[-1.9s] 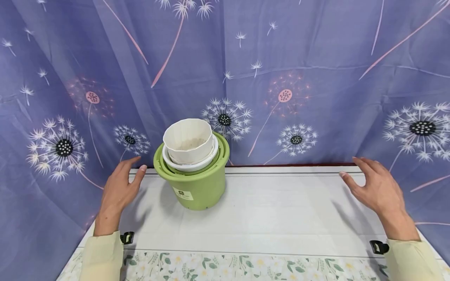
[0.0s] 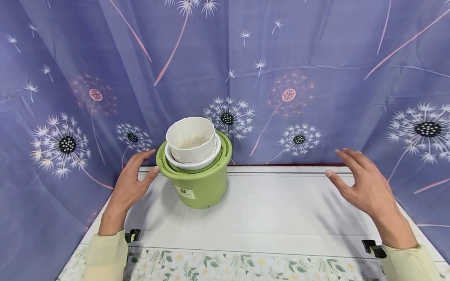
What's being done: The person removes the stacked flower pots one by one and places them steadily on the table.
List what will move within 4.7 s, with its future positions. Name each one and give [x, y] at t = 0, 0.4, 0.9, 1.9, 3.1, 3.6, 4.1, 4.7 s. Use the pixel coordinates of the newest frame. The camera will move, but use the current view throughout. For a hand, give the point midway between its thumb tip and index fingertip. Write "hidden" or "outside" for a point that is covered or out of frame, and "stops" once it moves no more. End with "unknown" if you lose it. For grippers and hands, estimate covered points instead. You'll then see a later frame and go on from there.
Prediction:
right hand: [335, 162] [329, 162] [323, 164] [305, 162] [280, 153] [267, 151] [257, 151] [245, 147]

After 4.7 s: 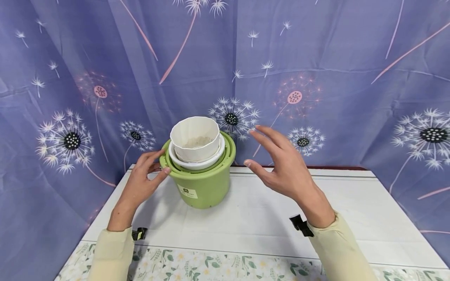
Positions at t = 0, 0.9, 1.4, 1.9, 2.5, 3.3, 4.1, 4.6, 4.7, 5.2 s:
right hand: [251, 148] [231, 145] [220, 146] [211, 146] [202, 146] [198, 147] [203, 153] stops

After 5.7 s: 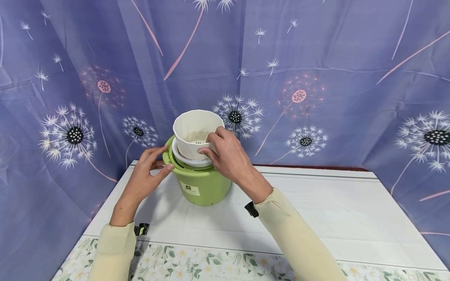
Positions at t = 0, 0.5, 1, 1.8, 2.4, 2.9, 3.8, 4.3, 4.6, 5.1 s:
small white faceted flower pot: [198, 135] [198, 133] [199, 132] [202, 128] [204, 125] [208, 123] [217, 119] [225, 120] [230, 120] [240, 121]
right hand: [207, 149] [207, 148] [208, 146] [210, 144] [212, 142] [217, 141] [225, 143] [233, 146] [237, 146] [247, 148]

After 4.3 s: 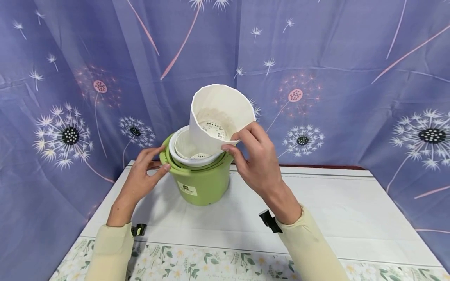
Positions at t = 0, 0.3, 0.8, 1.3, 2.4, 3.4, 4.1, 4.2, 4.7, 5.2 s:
small white faceted flower pot: [221, 119] [226, 119] [236, 120] [244, 122] [261, 126] [276, 134] [280, 140] [281, 141] [280, 144] [277, 148]
right hand: [230, 145] [233, 145] [243, 148] [251, 149] [266, 151] [280, 156] [285, 160] [285, 161] [284, 164] [284, 166]

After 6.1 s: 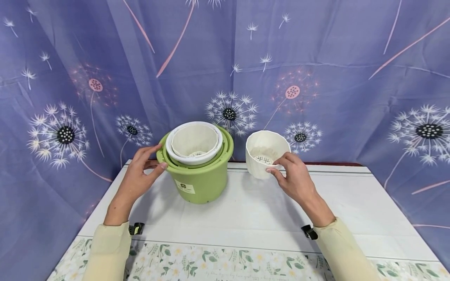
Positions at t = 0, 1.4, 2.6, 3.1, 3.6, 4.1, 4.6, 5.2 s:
small white faceted flower pot: [267, 155] [262, 163] stops
right hand: [273, 169] [268, 175] [268, 172] [268, 170] [269, 168] [269, 167] [267, 166] [263, 165]

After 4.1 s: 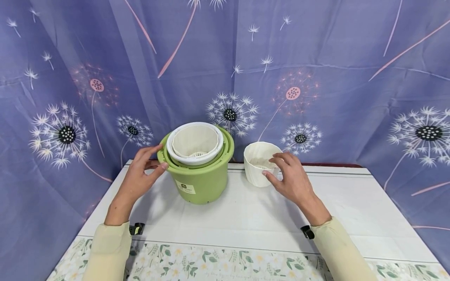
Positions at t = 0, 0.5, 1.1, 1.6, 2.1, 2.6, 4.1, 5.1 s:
right hand: [270, 167] [268, 167] [264, 165] [257, 163] [250, 161] [244, 158] [219, 152] [210, 152]

